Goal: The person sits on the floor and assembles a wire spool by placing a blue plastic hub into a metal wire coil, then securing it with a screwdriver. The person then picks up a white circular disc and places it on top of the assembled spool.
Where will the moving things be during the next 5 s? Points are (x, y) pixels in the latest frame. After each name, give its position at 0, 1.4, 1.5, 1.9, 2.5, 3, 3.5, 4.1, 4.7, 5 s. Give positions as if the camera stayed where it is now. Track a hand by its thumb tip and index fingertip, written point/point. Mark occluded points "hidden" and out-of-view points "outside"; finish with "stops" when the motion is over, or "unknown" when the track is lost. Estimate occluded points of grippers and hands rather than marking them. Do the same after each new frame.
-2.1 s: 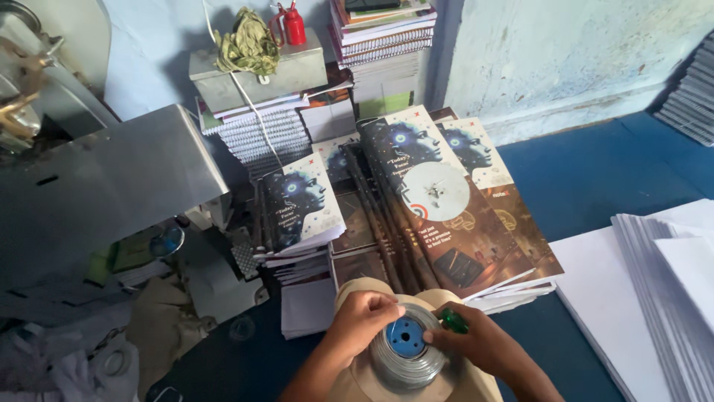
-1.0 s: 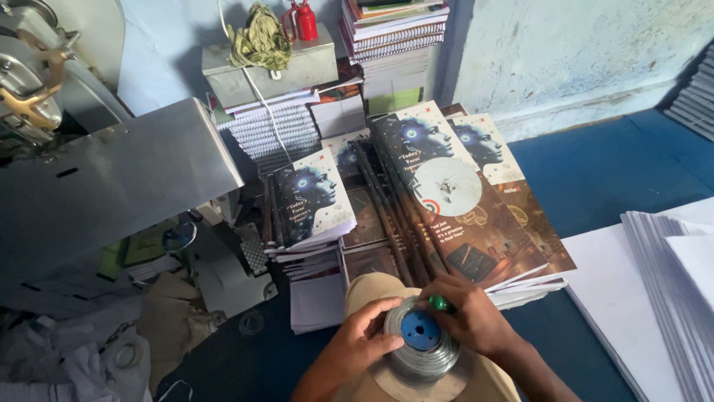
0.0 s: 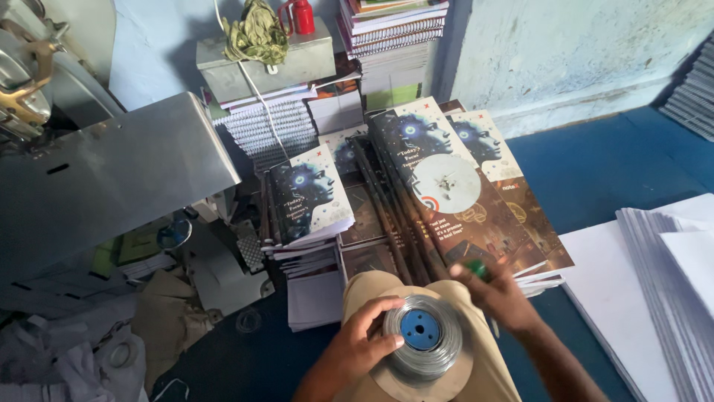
green-handled screwdriver: (474, 269) (492, 241) stops
left hand: (401, 341)/(405, 302) (400, 341)/(416, 320) (401, 341)/(416, 320) (401, 344)/(414, 324) (400, 346)/(413, 312) (401, 348)/(408, 305) (399, 344)/(385, 299) (383, 326)/(382, 297) (417, 388)/(405, 381) (401, 375)/(388, 373)
right hand: (457, 274)/(458, 279) (513, 249)/(502, 246) (509, 249)/(499, 249) (503, 253)/(494, 259) (508, 254)/(500, 259) (442, 287)/(448, 305) (425, 298)/(443, 313) (437, 307)/(443, 311) (435, 306)/(430, 306) (434, 298)/(436, 314)

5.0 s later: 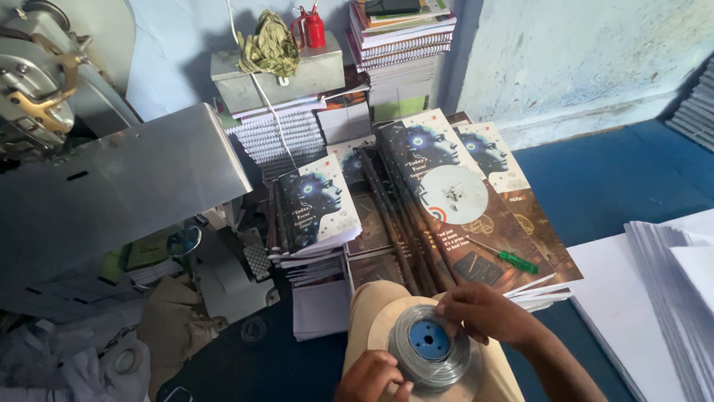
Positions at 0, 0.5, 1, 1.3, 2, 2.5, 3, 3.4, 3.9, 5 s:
left hand: (408, 384)/(395, 381) (379, 369)/(378, 368) (395, 394)/(387, 389) outside/(411, 394) (421, 337)/(407, 307) (408, 332)/(410, 307) (410, 337)/(421, 305) (408, 334)/(419, 311) (402, 333)/(419, 313) (411, 347)/(417, 316)
right hand: (442, 307)/(444, 323) (441, 310)/(448, 325) (441, 316)/(443, 323) (444, 314)/(441, 319) (451, 335)/(442, 307) (454, 328)/(440, 304) (457, 337)/(429, 307) (452, 336)/(432, 308) (457, 341)/(433, 309) (449, 345)/(433, 309)

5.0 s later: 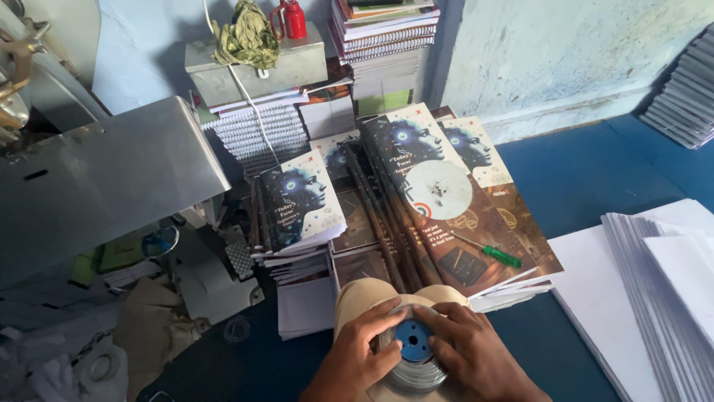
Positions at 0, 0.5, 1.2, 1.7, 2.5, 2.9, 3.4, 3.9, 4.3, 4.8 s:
left hand: (398, 347)/(404, 315) (393, 340)/(402, 313) (394, 346)/(401, 315) (397, 344)/(399, 312) (388, 337)/(385, 308) (387, 332)/(382, 313) stops
right hand: (436, 343)/(420, 307) (440, 344)/(420, 308) (429, 354)/(419, 311) (438, 299)/(426, 283) (434, 222)/(447, 212) (434, 213)/(447, 194) (433, 205)/(434, 192) (441, 198)/(437, 197) stops

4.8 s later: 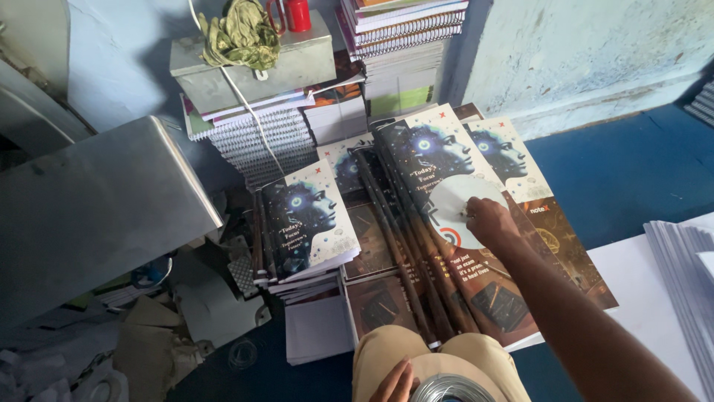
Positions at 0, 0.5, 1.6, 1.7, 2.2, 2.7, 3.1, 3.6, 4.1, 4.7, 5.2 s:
small metal screws: (469, 211) (472, 215) hidden hidden (436, 306) (433, 309) (431, 314) stops
left hand: (412, 377)/(407, 367) (414, 378)/(405, 365) (417, 290)/(431, 280) (417, 287)/(435, 279) (414, 284)/(439, 283) (429, 312)/(441, 292) (425, 308)/(439, 293) (417, 300)/(440, 295) stops
right hand: (473, 220)/(470, 212) (474, 227)/(477, 221) (464, 253)/(461, 243) (459, 276)/(453, 263) (440, 308)/(429, 302) (449, 257)/(447, 254) (455, 237)/(455, 233) (479, 227)/(458, 207) (478, 233)/(468, 231) (474, 232)/(452, 210) (480, 227)/(466, 213)

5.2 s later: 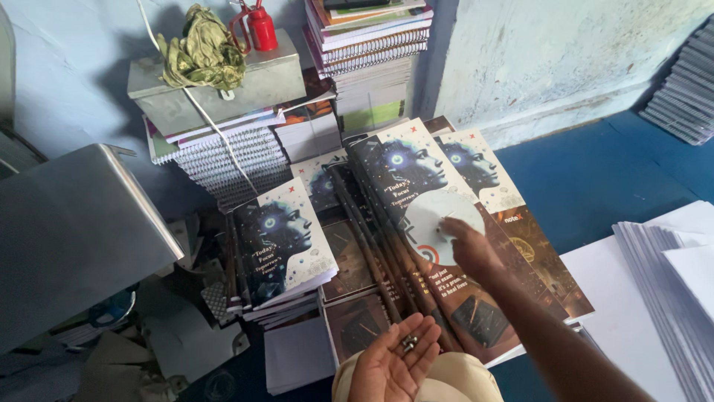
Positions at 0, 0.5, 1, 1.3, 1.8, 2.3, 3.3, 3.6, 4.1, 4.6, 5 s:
white circular disc with orange logo: (443, 227) (443, 227) (443, 227) (443, 227) (443, 227) (443, 227) (445, 228) (444, 229) (445, 228) (455, 227) (461, 225)
small metal screws: (408, 342) (408, 341) (406, 340) (408, 341) (407, 349) (406, 351) (404, 353) (404, 354) (403, 355) (403, 356) (388, 350)
left hand: (391, 326)/(417, 321) (388, 326)/(414, 320) (375, 322)/(410, 314) (379, 324)/(411, 314) (399, 342)/(411, 322) (397, 343)/(409, 325) (399, 346)/(409, 328) (400, 344)/(409, 329) (396, 347)/(408, 331) (397, 348)/(408, 332) (383, 338)/(397, 328)
right hand: (455, 242)/(440, 228) (477, 227)/(467, 215) (501, 219)/(499, 209) (496, 225)/(498, 217) (452, 234)/(483, 220) (436, 246)/(487, 212) (435, 244)/(496, 219) (439, 245)/(490, 214) (446, 240)/(478, 205) (457, 237)/(495, 220) (468, 233)/(509, 210)

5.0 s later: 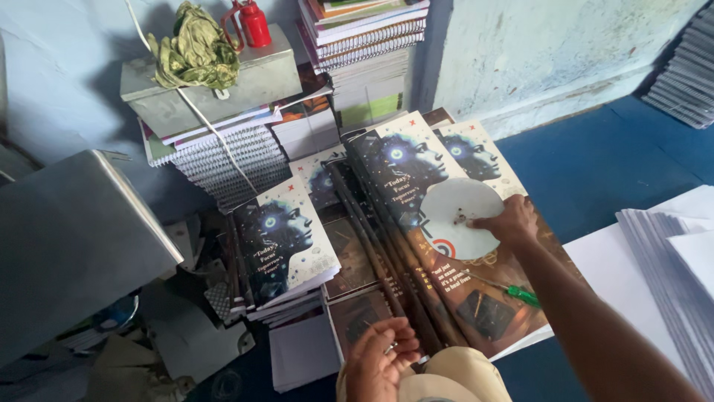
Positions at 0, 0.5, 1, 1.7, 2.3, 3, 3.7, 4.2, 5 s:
wire coil spool with blue hub: (431, 396) (431, 396) outside outside outside outside outside outside outside
white circular disc with orange logo: (462, 218) (467, 217) (486, 242) (479, 304) (466, 370) (485, 398) outside (502, 350) (492, 311)
left hand: (386, 335)/(400, 324) (396, 345)/(404, 348) outside/(406, 385) outside/(402, 396) (369, 399)/outside outside outside outside outside
right hand: (469, 226)/(511, 202) (498, 211)/(503, 207) (537, 241)/(533, 235) (535, 299)/(530, 285) (523, 357)/(519, 332) (540, 379)/(534, 358) outside/(503, 388) (557, 351)/(540, 335) (544, 314)/(534, 305)

